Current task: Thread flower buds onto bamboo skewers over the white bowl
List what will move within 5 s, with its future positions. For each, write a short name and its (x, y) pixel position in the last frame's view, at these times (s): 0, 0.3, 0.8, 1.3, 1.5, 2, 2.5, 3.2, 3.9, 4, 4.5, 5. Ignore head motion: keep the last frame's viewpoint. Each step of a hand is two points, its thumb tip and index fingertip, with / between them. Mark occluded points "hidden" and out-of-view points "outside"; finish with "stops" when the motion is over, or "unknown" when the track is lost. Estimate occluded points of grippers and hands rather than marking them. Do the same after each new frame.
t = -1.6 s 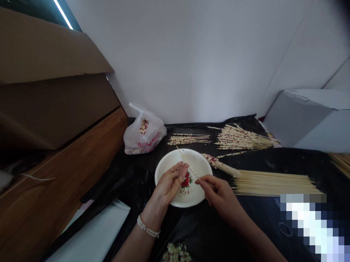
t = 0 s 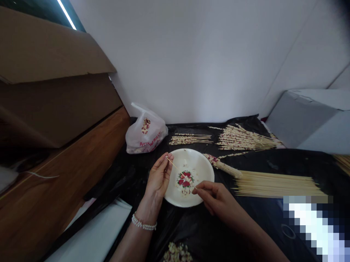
bamboo skewer with buds: (182, 174) (182, 174) (182, 174) (181, 174) (181, 174) (181, 174) (180, 175) (180, 174) (181, 175) (182, 175) (187, 167) (188, 165)
left hand: (167, 160)/(167, 154) (165, 159)/(166, 155) (165, 159)/(164, 155) (165, 159)/(164, 155) (165, 159)/(164, 155) (165, 159)/(164, 155) (166, 159)/(164, 155) (165, 158)/(168, 156) (168, 159)/(170, 157) (170, 160)/(172, 158) (187, 165)/(189, 165) (184, 175)/(182, 161)
right hand: (195, 189)/(195, 199) (195, 189)/(194, 198) (195, 190)/(194, 200) (195, 190)/(194, 200) (194, 189)/(194, 199) (194, 189)/(194, 199) (192, 191)/(191, 200) (193, 190)/(191, 199) (192, 191)/(190, 199) (193, 190)/(190, 199) (196, 184)/(196, 193) (197, 182)/(196, 190)

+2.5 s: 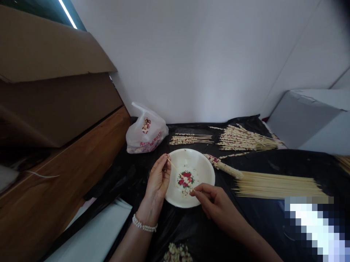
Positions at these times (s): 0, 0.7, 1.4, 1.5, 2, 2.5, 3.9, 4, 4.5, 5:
bamboo skewer with buds: (180, 175) (181, 174) (182, 175) (182, 175) (187, 168) stops
left hand: (166, 159)/(164, 155) (165, 158)/(168, 156) (168, 159)/(171, 157) (171, 160)/(173, 158) (187, 165)/(189, 165) (184, 175)/(183, 161) (177, 164)/(178, 159) (176, 162)/(178, 158) (178, 169)/(179, 163) (183, 180)/(185, 163)
right hand: (192, 191)/(191, 201) (193, 191)/(191, 200) (193, 191)/(190, 200) (193, 191)/(191, 199) (197, 185)/(196, 194) stops

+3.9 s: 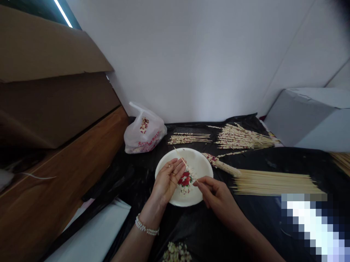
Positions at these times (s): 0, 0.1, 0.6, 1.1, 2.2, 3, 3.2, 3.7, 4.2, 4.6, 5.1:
bamboo skewer with buds: (186, 165) (186, 165) (187, 165) (186, 164) (180, 172) stops
left hand: (176, 164)/(176, 158) (174, 162)/(177, 158) (177, 169)/(178, 162) (181, 180)/(184, 162) (165, 159)/(164, 154) (165, 159)/(164, 154) (165, 158)/(164, 154) (166, 157)/(165, 154) (166, 158)/(164, 154) (163, 156)/(167, 155) (165, 158)/(167, 156)
right hand: (196, 182)/(194, 191) (196, 182)/(194, 191) (197, 182)/(195, 191) (196, 182)/(195, 190) (193, 188)/(192, 198) (191, 189)/(192, 199) (192, 189)/(191, 199) (192, 189)/(191, 199) (191, 189)/(191, 200) (191, 191)/(188, 200) (191, 192)/(189, 202)

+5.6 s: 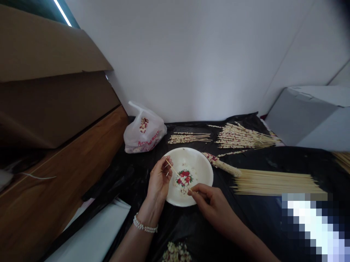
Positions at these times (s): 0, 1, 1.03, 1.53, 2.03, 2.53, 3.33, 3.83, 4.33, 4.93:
bamboo skewer with buds: (179, 176) (186, 167) (186, 167) (198, 160) (197, 159) (197, 160) (196, 160) (196, 160) (196, 160) (193, 161)
handful of small pale and red buds: (167, 172) hidden hidden hidden hidden hidden hidden hidden hidden (173, 180)
left hand: (165, 159)/(167, 158) (186, 165)/(189, 165) stops
right hand: (190, 192)/(189, 202) (197, 185)/(192, 190) (198, 183)/(193, 188) (207, 177)/(206, 178) (206, 178)/(206, 180) (206, 178)/(206, 181) stops

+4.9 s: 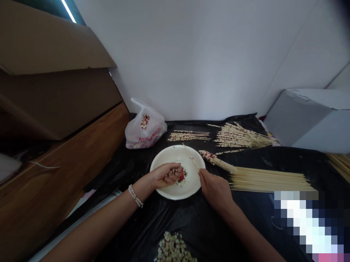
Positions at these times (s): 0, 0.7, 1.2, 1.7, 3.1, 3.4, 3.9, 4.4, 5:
left hand: (180, 165)/(178, 172) (181, 171)/(181, 177) (187, 172)/(184, 180) (191, 182)/(190, 183) (184, 182)/(182, 186) (182, 175)/(182, 181) (185, 173)/(184, 179) (186, 174)/(184, 180) (192, 185)/(190, 185)

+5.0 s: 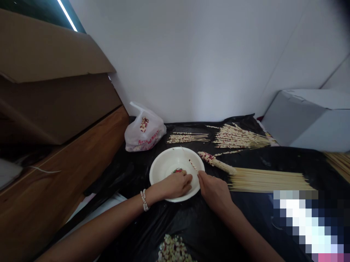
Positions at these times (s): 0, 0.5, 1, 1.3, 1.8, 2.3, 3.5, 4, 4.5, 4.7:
left hand: (192, 187)/(190, 187) (191, 186)/(191, 184) (192, 186)/(190, 187) (188, 190)/(187, 191) (195, 192)/(188, 198) (195, 206)/(186, 207) (179, 176)/(176, 184) (180, 188)/(177, 194) (184, 189)/(182, 188) (188, 192)/(185, 192)

